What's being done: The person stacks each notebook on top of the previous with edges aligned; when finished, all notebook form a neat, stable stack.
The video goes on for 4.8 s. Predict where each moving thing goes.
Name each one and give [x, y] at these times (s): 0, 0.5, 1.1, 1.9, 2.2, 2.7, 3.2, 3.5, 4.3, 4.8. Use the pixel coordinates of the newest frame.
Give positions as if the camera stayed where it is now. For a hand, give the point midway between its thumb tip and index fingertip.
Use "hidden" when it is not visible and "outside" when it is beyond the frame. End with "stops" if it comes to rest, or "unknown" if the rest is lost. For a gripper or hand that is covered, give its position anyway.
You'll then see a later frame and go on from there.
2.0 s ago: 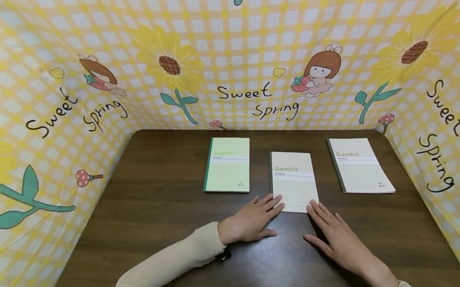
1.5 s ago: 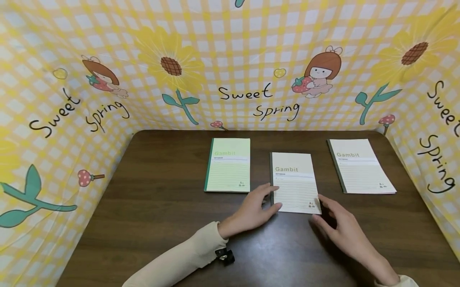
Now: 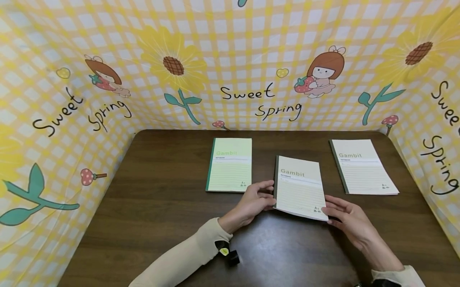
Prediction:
cream Gambit notebook with gray spine: [300, 187] [289, 183] [260, 171] [233, 165] stops
left hand: [267, 191] [257, 189] [229, 182] [204, 175] [202, 173] [203, 172] [203, 172] [203, 173] [216, 169] [259, 187]
right hand: [314, 201] [303, 196] [273, 184] [245, 176] [241, 176] [240, 175] [241, 174] [241, 174] [255, 183] [284, 195]

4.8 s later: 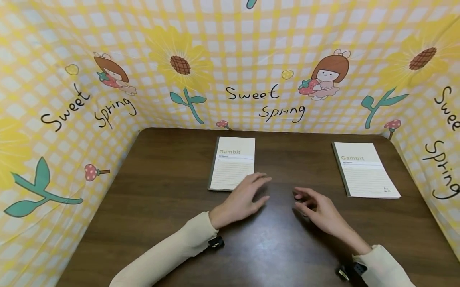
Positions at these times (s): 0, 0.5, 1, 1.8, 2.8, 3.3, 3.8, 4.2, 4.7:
cream Gambit notebook with gray spine: [364, 170] [364, 170] [364, 170] [363, 168] [325, 174] [306, 178] [298, 181] stops
left hand: [261, 186] [294, 205] [331, 202] [345, 204] [303, 212] [286, 217] [279, 219] [278, 194] [270, 183]
right hand: [286, 196] [322, 202] [359, 197] [363, 197] [321, 210] [304, 217] [297, 221] [310, 202] [318, 195]

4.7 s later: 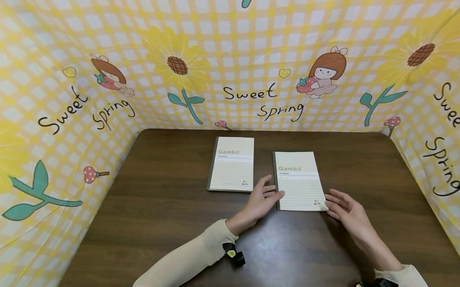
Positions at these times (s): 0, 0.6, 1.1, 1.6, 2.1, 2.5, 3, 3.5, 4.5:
cream Gambit notebook with gray spine: [298, 181] [301, 190] [298, 190] [277, 177] [248, 171] [236, 163] [232, 163] stops
left hand: [269, 182] [270, 190] [266, 190] [246, 181] [219, 174] [208, 167] stops
right hand: [318, 194] [315, 201] [309, 201] [288, 191] [260, 183] [248, 176] [243, 173] stops

